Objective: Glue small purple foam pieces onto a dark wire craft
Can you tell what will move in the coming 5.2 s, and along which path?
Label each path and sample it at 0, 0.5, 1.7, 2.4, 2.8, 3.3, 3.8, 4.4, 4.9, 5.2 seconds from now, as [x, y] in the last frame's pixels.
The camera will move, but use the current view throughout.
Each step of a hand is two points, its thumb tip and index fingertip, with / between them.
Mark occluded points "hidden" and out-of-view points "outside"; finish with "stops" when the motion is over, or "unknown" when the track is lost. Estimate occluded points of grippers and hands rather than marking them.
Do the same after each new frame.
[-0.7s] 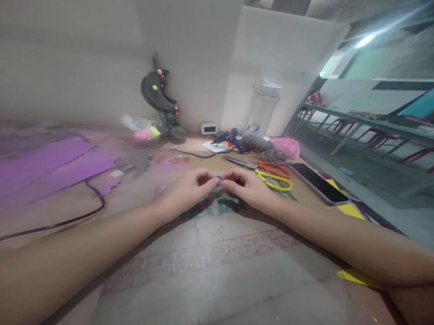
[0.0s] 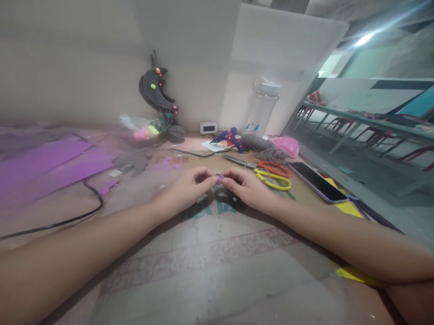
left hand: [220, 178]/[215, 187] [221, 183]/[218, 186] [218, 190]/[220, 193] [223, 185]/[219, 192] [221, 186]/[223, 189] [218, 179]/[221, 184] [222, 179]/[216, 191] [219, 177]/[214, 189] [214, 172]/[211, 184] [217, 175]/[213, 185]
right hand: [219, 181]/[218, 182] [221, 179]/[224, 186] [220, 185]/[224, 187] [223, 177]/[224, 181] [222, 178]/[226, 182] [224, 173]/[228, 178] [226, 172]/[228, 182] [231, 166]/[232, 165] [230, 184]/[226, 180] [240, 162]/[235, 163]

